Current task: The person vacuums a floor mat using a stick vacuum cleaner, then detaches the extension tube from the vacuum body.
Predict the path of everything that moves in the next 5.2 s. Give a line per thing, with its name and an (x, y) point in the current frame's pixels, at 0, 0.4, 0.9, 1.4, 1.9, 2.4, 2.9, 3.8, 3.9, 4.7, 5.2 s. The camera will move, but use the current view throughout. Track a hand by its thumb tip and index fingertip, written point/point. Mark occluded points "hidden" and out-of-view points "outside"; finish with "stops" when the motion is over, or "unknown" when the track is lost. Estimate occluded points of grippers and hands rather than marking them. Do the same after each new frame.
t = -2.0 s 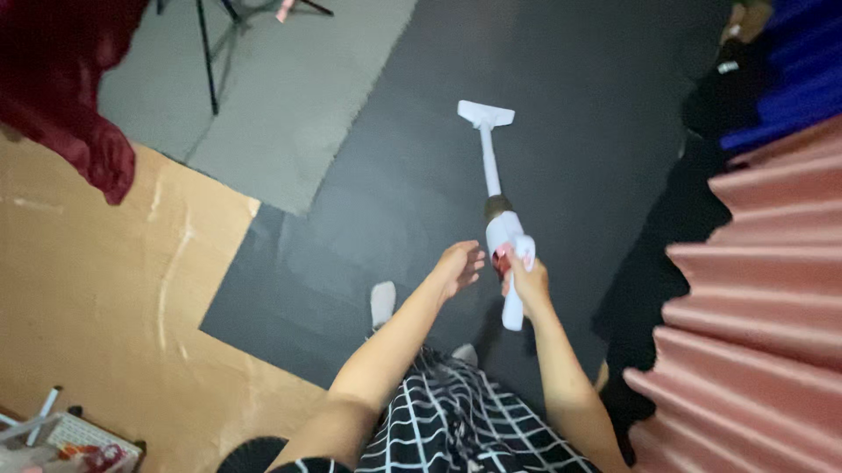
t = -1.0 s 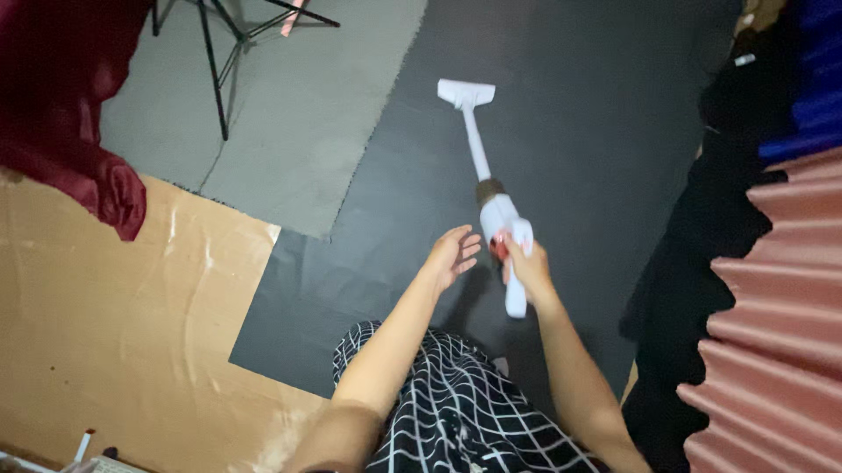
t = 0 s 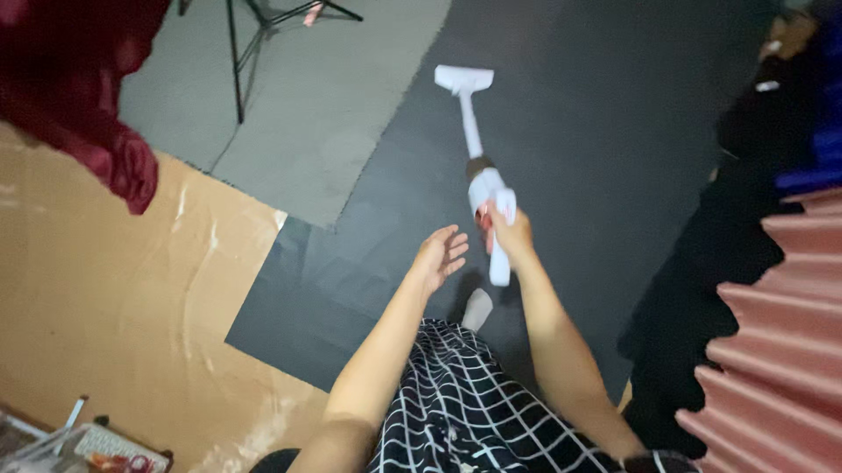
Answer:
white stick vacuum cleaner: (482, 172) (483, 156) (474, 171) (480, 204) (479, 204) (503, 280) (498, 295) (513, 296) (517, 280) (571, 314) (589, 236)
left hand: (449, 230)/(457, 227) (441, 232)/(447, 229) (451, 214)/(460, 212) (449, 224)/(457, 221) (459, 233)/(469, 230) (472, 291)/(481, 288) (470, 293)/(478, 293) (487, 257)/(494, 259) (488, 255)/(496, 256) (526, 304)/(532, 305) (501, 285)/(508, 284)
right hand: (489, 203)/(484, 219) (492, 186)/(487, 202) (484, 202)/(481, 217) (491, 243)/(486, 256) (490, 237)/(491, 246) (510, 318)/(504, 330) (503, 343)/(505, 347) (507, 358)/(508, 360) (512, 333)/(520, 330) (560, 366)/(558, 372) (581, 267)/(576, 276)

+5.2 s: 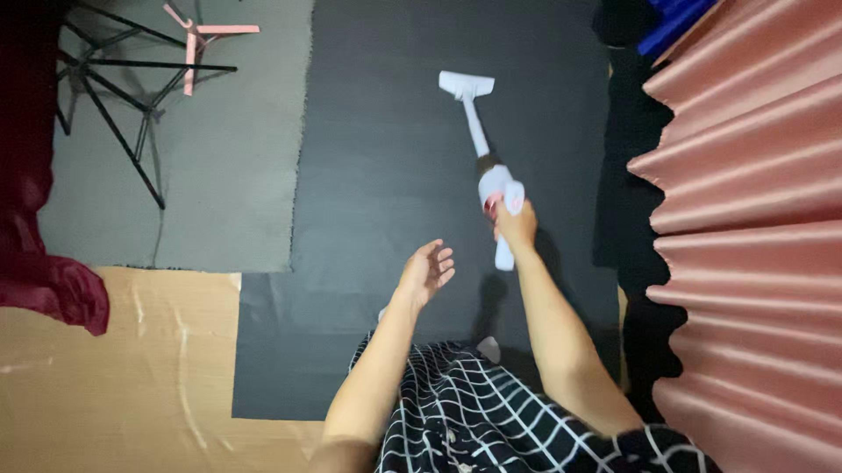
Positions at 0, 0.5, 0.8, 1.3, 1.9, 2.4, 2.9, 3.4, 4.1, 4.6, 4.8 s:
white stick vacuum cleaner: (491, 168) (510, 236) (518, 244) (566, 197) (594, 231) (608, 148) (621, 194) (630, 170) (626, 228) (583, 287) (579, 267)
left hand: (434, 244)/(441, 242) (468, 246)/(475, 247) (474, 250)/(482, 250) (483, 265)/(489, 263) (530, 260)/(536, 260) (527, 197)/(533, 200) (559, 204)/(561, 210) (540, 222)/(544, 226) (547, 282)/(554, 281) (548, 281)/(554, 281) (539, 276)/(544, 276)
right hand: (496, 198)/(498, 208) (511, 278)/(512, 292) (517, 288)/(521, 297) (568, 224)/(575, 239) (596, 271)/(598, 275) (607, 181)/(614, 194) (622, 233)/(621, 249) (631, 200)/(628, 214) (621, 258)/(619, 274) (588, 348)/(590, 345) (582, 322)/(580, 316)

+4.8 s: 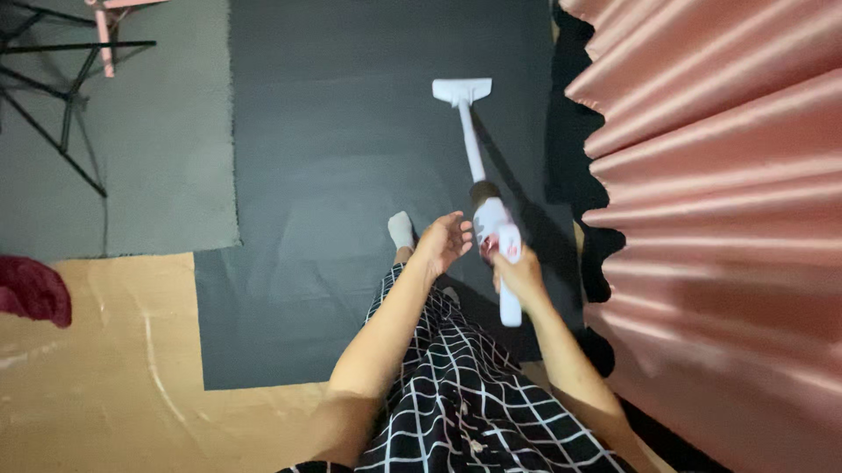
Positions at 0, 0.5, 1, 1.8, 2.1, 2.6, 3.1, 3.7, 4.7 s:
white stick vacuum cleaner: (487, 198) (467, 165) (423, 169) (340, 216) (302, 138) (287, 217) (253, 142) (238, 187) (253, 199)
left hand: (456, 215)/(463, 215) (432, 220)/(440, 218) (401, 206)/(408, 203) (331, 213)/(343, 210) (293, 228)/(306, 222) (285, 222)/(298, 217) (259, 243)/(273, 236) (252, 235)/(266, 228) (257, 243)/(271, 234)
right hand: (493, 254)/(493, 249) (478, 211)/(476, 211) (441, 217)/(444, 221) (370, 273)/(373, 272) (325, 177)/(331, 179) (317, 272)/(320, 271) (279, 178)/(283, 181) (267, 219)/(272, 225) (280, 227)/(293, 226)

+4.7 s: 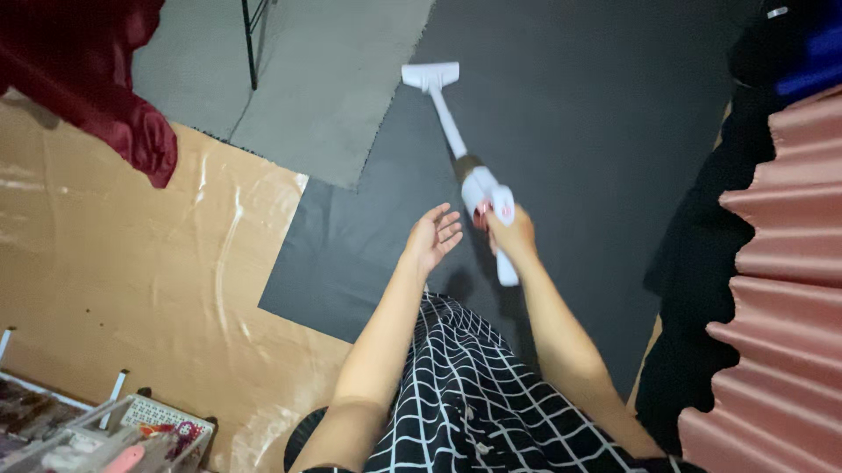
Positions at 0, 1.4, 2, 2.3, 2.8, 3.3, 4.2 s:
white stick vacuum cleaner: (471, 172) (498, 192) (503, 228) (516, 172) (518, 272) (569, 186) (592, 211)
left hand: (439, 209)/(449, 205) (434, 253)/(441, 250) (450, 241)/(458, 240) (436, 245)/(445, 244) (478, 246)/(485, 248) (470, 244)/(478, 243) (510, 256)/(516, 258)
right hand: (485, 208)/(490, 212) (499, 233)/(505, 235) (502, 277)/(507, 277) (510, 208)/(517, 214) (511, 326)/(514, 327) (562, 223)/(567, 230) (587, 248)/(591, 259)

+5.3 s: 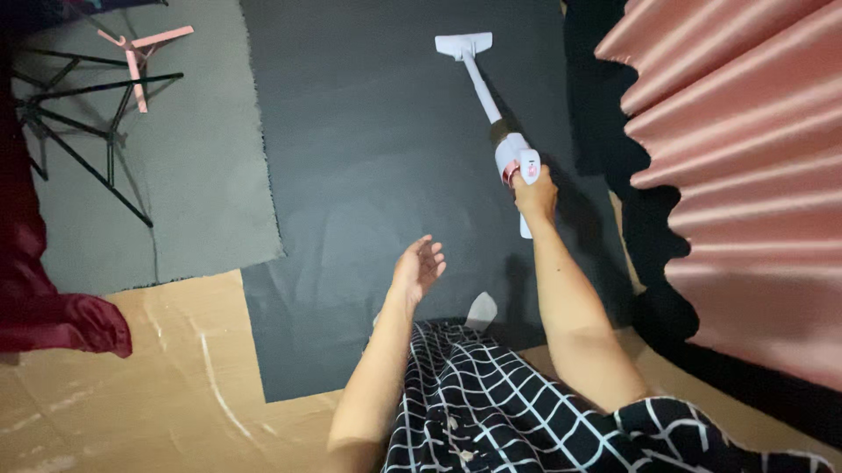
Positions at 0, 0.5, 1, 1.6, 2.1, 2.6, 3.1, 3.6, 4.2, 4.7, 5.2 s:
white stick vacuum cleaner: (504, 137) (552, 218) (560, 135) (565, 67) (573, 30) (571, 29) (521, 130) (518, 101) (501, 86) (534, 133) (546, 65)
left hand: (424, 241)/(432, 237) (493, 223)/(501, 224) (495, 181)/(503, 181) (510, 127)/(519, 129) (534, 66)/(540, 77) (535, 73)/(538, 86) (506, 125)/(533, 143) (509, 92)/(528, 108) (471, 152)/(479, 177) (481, 150)/(487, 159) (459, 149)/(473, 164)
right hand: (516, 175)/(530, 178) (564, 270)/(577, 270) (577, 156)/(585, 168) (600, 27)/(596, 51) outside outside (546, 131)/(554, 133) (554, 115)/(569, 119) (519, 132)/(537, 138) (549, 182)/(568, 195) (559, 105)/(577, 112)

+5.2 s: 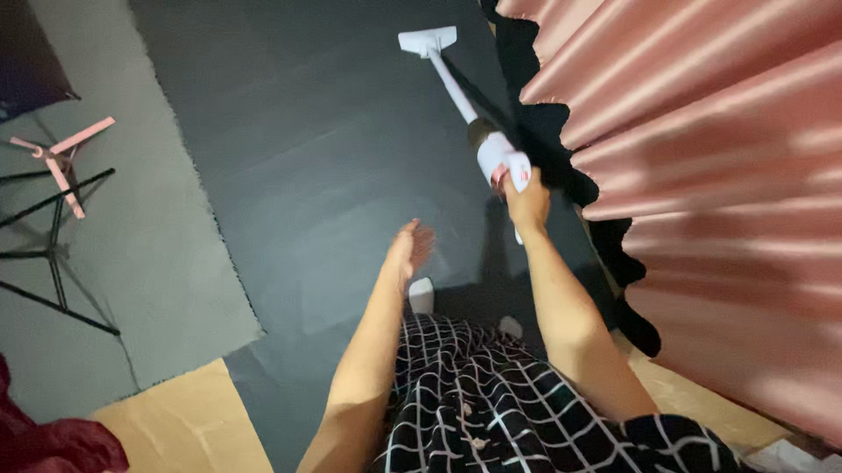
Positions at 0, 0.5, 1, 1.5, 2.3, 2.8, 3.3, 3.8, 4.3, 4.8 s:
white stick vacuum cleaner: (485, 135) (575, 243) (552, 171) (571, 277) (529, 304) (443, 248) (441, 364) (368, 275) (413, 375) (322, 299)
left hand: (417, 217)/(434, 224) (500, 244)/(503, 243) (489, 273)/(488, 268) (514, 271)/(514, 266) (482, 300)/(486, 293) (431, 348)/(435, 336) (415, 357)/(421, 346) (398, 379)/(401, 363) (393, 357)/(399, 344) (381, 408)/(384, 390)
right hand: (505, 173)/(524, 173) (609, 298)/(622, 295) (569, 202)/(583, 193) (604, 329)/(609, 325) (572, 355)/(577, 348) (459, 273)/(465, 272) (493, 416)/(490, 405) (396, 296)/(402, 298) (469, 410)/(471, 402) (354, 315)/(364, 316)

